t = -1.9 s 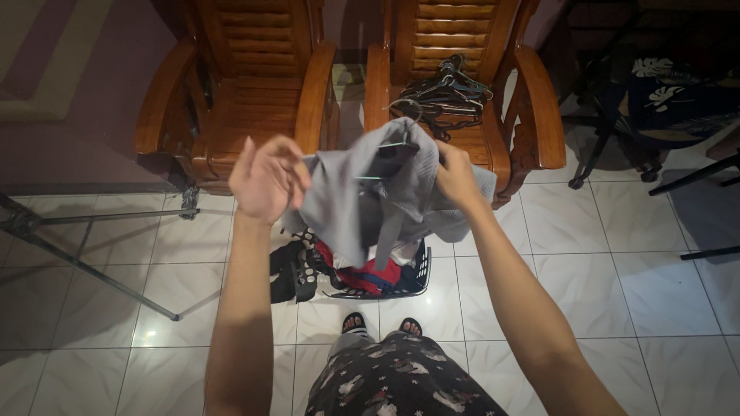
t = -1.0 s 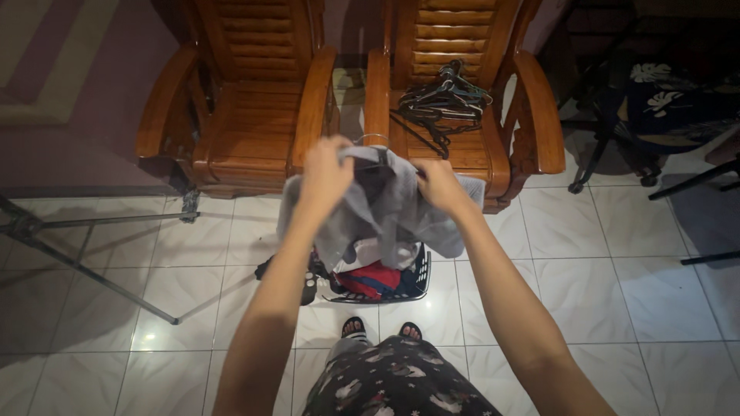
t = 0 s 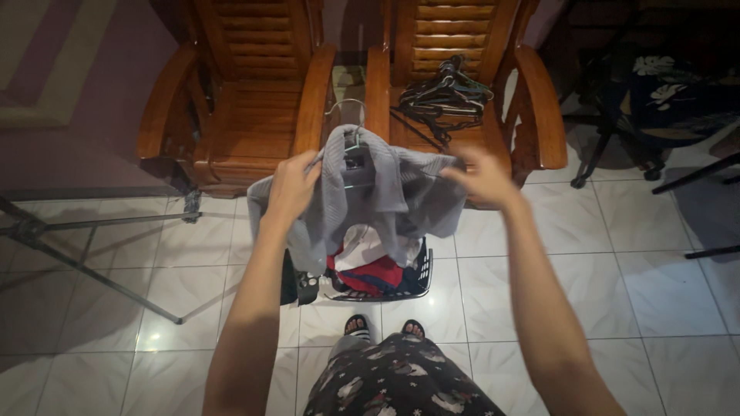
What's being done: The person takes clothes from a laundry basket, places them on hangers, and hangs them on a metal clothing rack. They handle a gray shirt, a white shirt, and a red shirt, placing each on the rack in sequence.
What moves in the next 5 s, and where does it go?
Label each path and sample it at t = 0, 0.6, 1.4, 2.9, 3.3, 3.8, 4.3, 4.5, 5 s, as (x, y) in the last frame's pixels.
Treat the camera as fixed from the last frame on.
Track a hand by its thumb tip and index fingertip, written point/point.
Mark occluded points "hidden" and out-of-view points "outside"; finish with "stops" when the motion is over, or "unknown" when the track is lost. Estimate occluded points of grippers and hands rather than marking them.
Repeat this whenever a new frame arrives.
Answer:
gray collared shirt: (361, 196) (373, 199) (393, 203) (368, 209) (354, 210) (303, 234) (214, 321) (156, 375) outside
light blue wire hanger: (354, 153) (352, 153) (431, 156) (365, 153) (354, 154) (272, 187) (168, 277) (102, 339) outside
left hand: (321, 162)/(316, 161) (321, 163)/(316, 162) (299, 187)/(301, 186) (343, 149)/(342, 149) (344, 167)/(328, 155) (237, 221)/(225, 201) (145, 326)/(132, 321) (78, 396)/(65, 392) outside
right hand: (443, 173)/(453, 151) (476, 157)/(476, 147) (465, 159)/(459, 143) (404, 164)/(408, 157) (379, 172)/(376, 145) (302, 177)/(292, 165) (205, 257)/(193, 249) (143, 309)/(128, 300) outside

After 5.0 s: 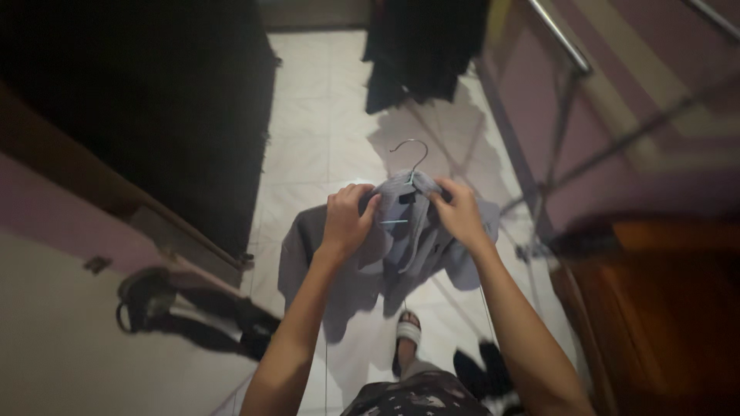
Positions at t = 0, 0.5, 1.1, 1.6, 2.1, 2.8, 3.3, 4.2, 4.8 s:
gray collared shirt: (387, 248) (357, 170) (321, 74) (336, 8) outside outside outside outside outside
light blue wire hanger: (407, 191) (355, 113) (330, 24) outside outside outside outside outside outside
left hand: (378, 198)/(372, 189) (331, 128)/(325, 125) (309, 30)/(306, 29) outside outside outside outside outside outside
right hand: (430, 195)/(433, 183) (378, 122)/(374, 111) (344, 36)/(346, 35) outside outside outside outside outside outside

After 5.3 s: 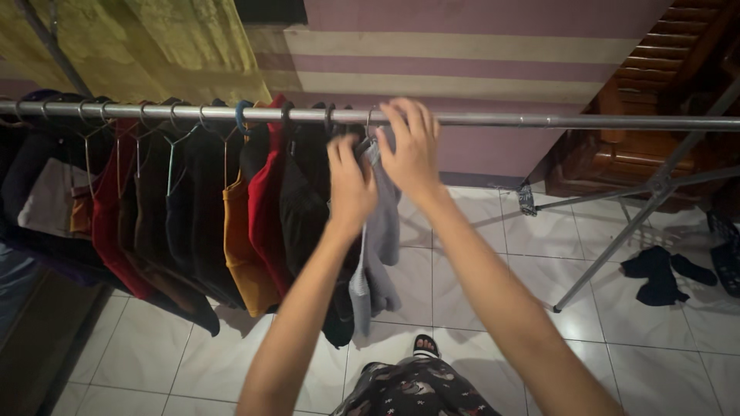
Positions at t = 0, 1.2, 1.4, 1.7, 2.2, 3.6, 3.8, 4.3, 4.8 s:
light blue wire hanger: (369, 129) (354, 124) (354, 124) (354, 124) (354, 124) hidden hidden hidden hidden
left hand: (362, 162)/(353, 140) (342, 111)/(337, 111) (342, 111)/(337, 112) (343, 112)/(338, 113) (347, 115)/(344, 114) outside outside outside outside
right hand: (380, 133)/(384, 109) (351, 125)/(356, 104) (352, 126)/(356, 103) (352, 126)/(356, 105) (364, 137)/(363, 105) outside outside outside outside

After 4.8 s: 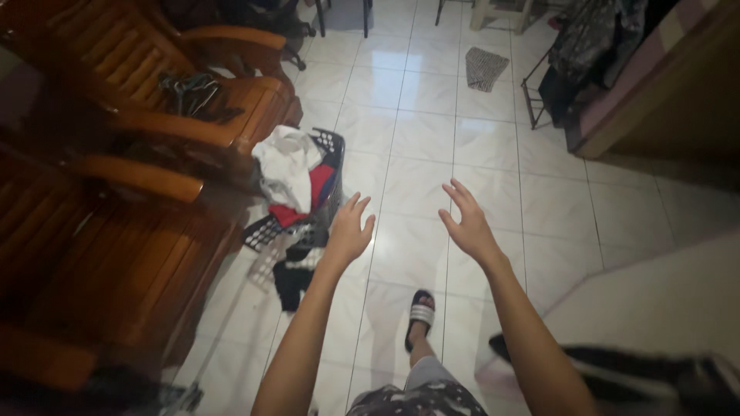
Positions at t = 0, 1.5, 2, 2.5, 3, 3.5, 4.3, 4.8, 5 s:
black plastic hanger: hidden hidden hidden hidden hidden (224, 60) (220, 58) (222, 8) outside
left hand: (372, 218)/(367, 199) (346, 30)/(337, 19) (313, 25)/(298, 20) (280, 21)/(266, 20) (249, 29)/(237, 28) (226, 52)/(216, 53) (229, 62)/(221, 64) (234, 33)/(223, 31) (243, 18)/(233, 14)
right hand: (440, 213)/(444, 186) outside outside outside outside (232, 56)/(221, 53) (222, 50)/(219, 51) outside outside

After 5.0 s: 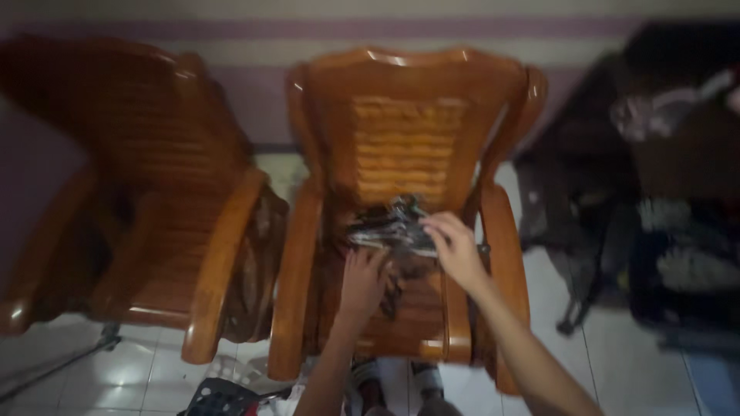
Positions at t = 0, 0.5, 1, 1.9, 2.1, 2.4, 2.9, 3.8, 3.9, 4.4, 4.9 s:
black plastic hanger: (407, 240) (352, 320) outside outside outside outside outside outside outside outside outside
left hand: (386, 267)/(385, 250) (346, 332)/(341, 330) outside outside outside outside outside outside outside outside outside
right hand: (429, 228)/(423, 221) (369, 286)/(359, 277) outside outside outside outside outside outside outside outside outside

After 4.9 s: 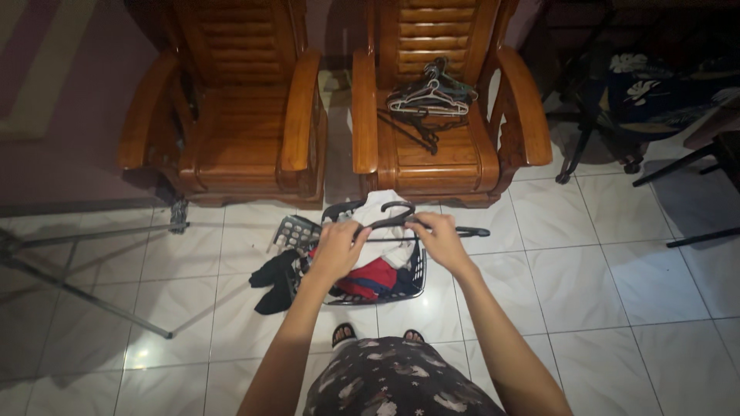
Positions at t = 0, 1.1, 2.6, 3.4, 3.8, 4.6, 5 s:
black plastic hanger: (394, 225) (395, 226) (396, 204) (414, 167) (418, 161) (380, 204) (395, 207)
white shirt: (383, 231) (383, 231) (399, 246) (412, 234) (396, 267) (372, 275) (365, 257)
left hand: (369, 231)/(358, 237) (368, 232)/(362, 232) (372, 252)/(369, 247) (418, 214)/(420, 206) (415, 223)/(416, 213) (329, 237)/(324, 230) (327, 214)/(332, 185)
right hand: (410, 224)/(410, 221) (410, 226)/(411, 223) (410, 203)/(410, 202) (427, 201)/(428, 189) (419, 227)/(422, 202) (396, 236)/(401, 225) (408, 234)/(416, 232)

